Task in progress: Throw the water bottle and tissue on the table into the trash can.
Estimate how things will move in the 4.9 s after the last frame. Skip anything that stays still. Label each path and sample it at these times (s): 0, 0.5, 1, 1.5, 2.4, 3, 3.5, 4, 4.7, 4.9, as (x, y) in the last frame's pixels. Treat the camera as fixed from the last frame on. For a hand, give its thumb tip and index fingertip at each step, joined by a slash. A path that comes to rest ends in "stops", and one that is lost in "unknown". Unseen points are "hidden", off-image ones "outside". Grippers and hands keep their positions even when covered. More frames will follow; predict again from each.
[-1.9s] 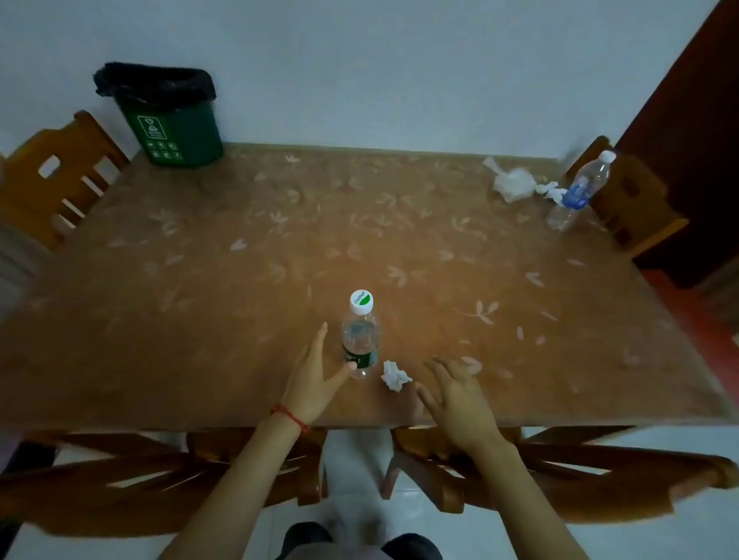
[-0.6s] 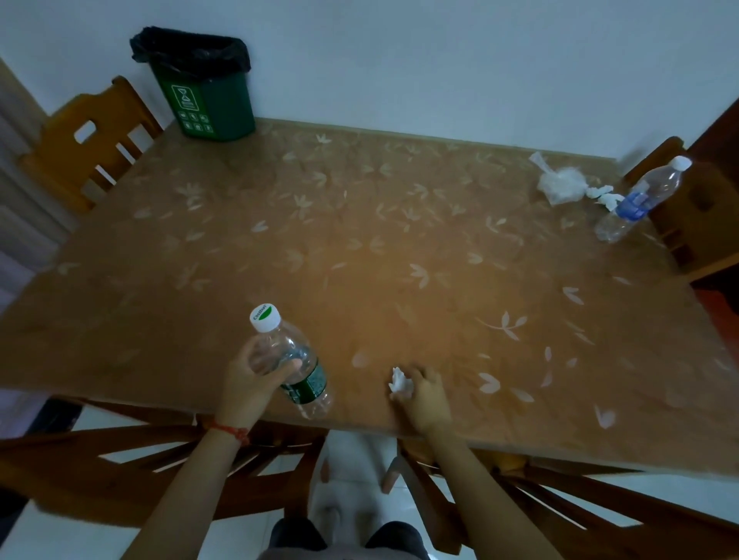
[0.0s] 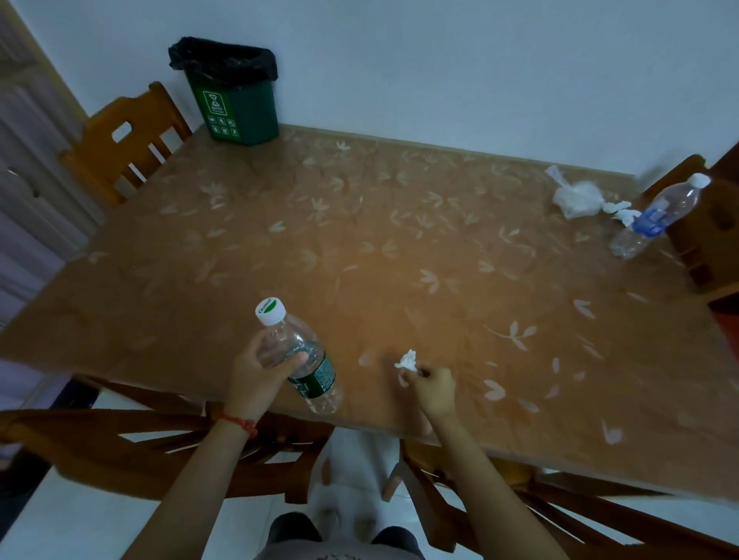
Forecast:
clear water bottle with green label: (303, 359) (254, 364) (56, 435) outside outside outside outside outside outside outside
crumpled white tissue ball: (406, 361) (375, 343) (247, 345) outside outside outside outside outside outside outside
left hand: (306, 355)/(292, 330) (252, 359)/(232, 337) (24, 434)/outside outside outside outside outside outside outside outside
right hand: (403, 374)/(412, 385) (368, 349)/(371, 360) (234, 355)/(230, 357) outside outside outside outside outside outside outside

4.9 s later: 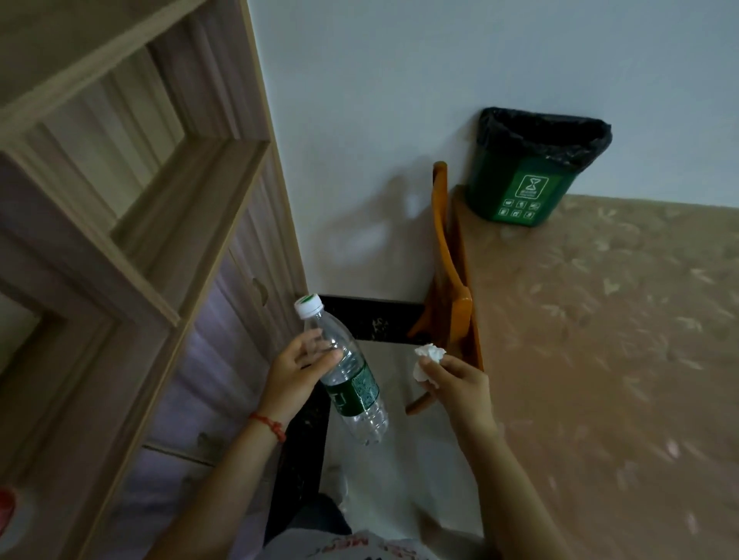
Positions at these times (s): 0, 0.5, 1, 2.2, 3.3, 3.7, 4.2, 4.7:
clear water bottle with green label: (345, 373) (343, 238) (370, 162) (464, 81) (498, 19) (529, 12) (508, 36) (508, 36)
crumpled white tissue ball: (427, 360) (407, 230) (421, 166) (516, 129) hidden hidden hidden hidden
left hand: (335, 353)/(327, 332) (337, 238)/(334, 220) (368, 164)/(362, 153) (481, 102)/(486, 107) (516, 50)/(520, 63) (552, 45)/(546, 50) (541, 78)/(532, 68) (523, 150)/(536, 137)
right hand: (421, 359)/(417, 364) (402, 228)/(397, 231) (417, 166)/(414, 165) (515, 128)/(508, 127) (538, 139)/(559, 140) (528, 165)/(547, 163) (521, 169)/(539, 168) (520, 192)/(540, 193)

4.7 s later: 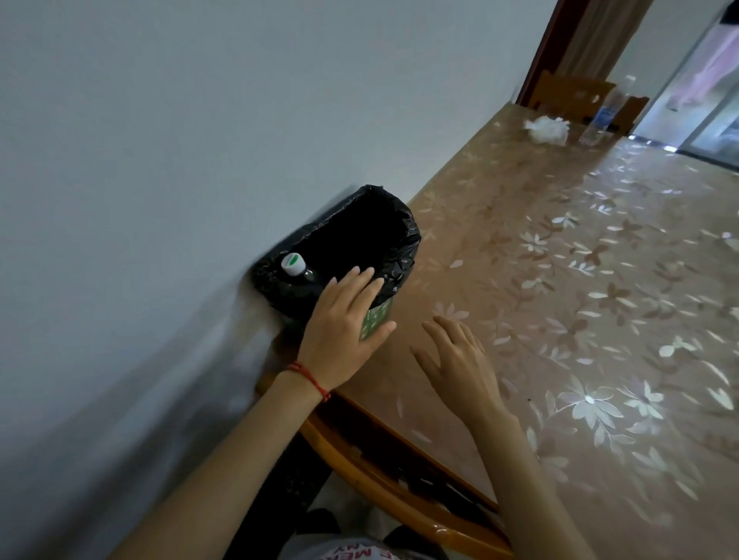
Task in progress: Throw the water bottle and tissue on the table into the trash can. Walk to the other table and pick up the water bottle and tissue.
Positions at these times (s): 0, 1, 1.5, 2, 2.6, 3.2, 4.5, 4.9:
left hand: (393, 319)/(378, 280) (560, 489)/(580, 443) outside outside outside unknown
right hand: (415, 348)/(426, 324) outside outside outside unknown

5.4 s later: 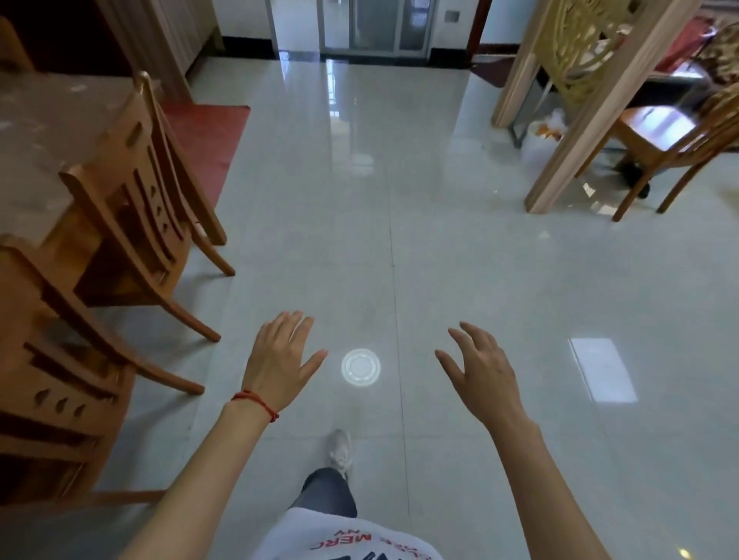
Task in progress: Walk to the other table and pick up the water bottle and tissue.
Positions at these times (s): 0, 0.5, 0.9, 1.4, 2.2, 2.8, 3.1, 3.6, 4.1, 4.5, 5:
left hand: (331, 339)/(304, 334) (327, 198)/(310, 206) (345, 120)/(328, 138) (339, 70)/(325, 82) (317, 33)/(307, 27) (270, 18)/(253, 26) (231, 9)/(218, 29) (167, 8)/(156, 29) outside/(90, 9) outside/(27, 1) outside
right hand: (440, 352)/(452, 331) (407, 219)/(417, 209) (407, 142)/(414, 136) (385, 84)/(392, 82) (358, 23)/(361, 22) (296, 11)/(293, 11) (254, 9)/(250, 10) (192, 3)/(188, 5) outside outside outside

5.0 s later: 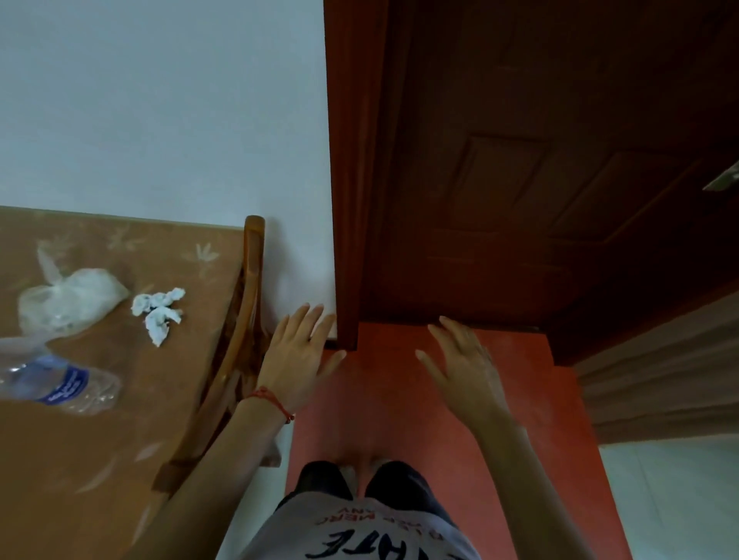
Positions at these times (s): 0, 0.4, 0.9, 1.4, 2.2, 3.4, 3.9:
clear water bottle with blue label: (52, 380) (52, 380) (52, 380) (52, 380) (52, 380) (60, 435) (63, 449)
left hand: (343, 350)/(325, 326) (337, 280)/(309, 266) (268, 287)/(234, 292) (159, 350)/(123, 369) (67, 363)/outside (59, 411)/outside (61, 423)/outside
right hand: (419, 349)/(429, 321) (391, 264)/(393, 243) (317, 238)/(305, 218) (206, 272)/(189, 254) (138, 285)/(117, 274) (143, 322)/(164, 318) (146, 329)/(150, 326)

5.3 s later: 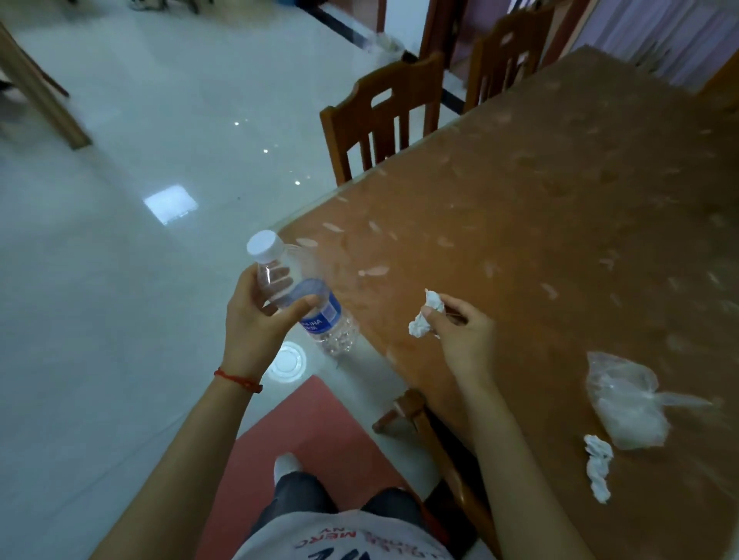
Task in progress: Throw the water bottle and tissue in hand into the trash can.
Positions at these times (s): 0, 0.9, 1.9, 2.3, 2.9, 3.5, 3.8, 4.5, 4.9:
clear water bottle with blue label: (306, 296) outside outside outside outside outside outside outside outside
twisted white tissue: (426, 314) (119, 261) (73, 98) (73, 54) (125, 6) (169, 11) (210, 17) outside outside
left hand: (315, 295)/(283, 264) (1, 309)/outside outside outside outside outside outside outside outside
right hand: (424, 309)/(433, 293) (112, 262)/(114, 247) (71, 99)/(74, 90) (73, 54)/(76, 47) (124, 6)/(130, 2) (172, 12)/(180, 9) (211, 14)/(223, 18) outside outside

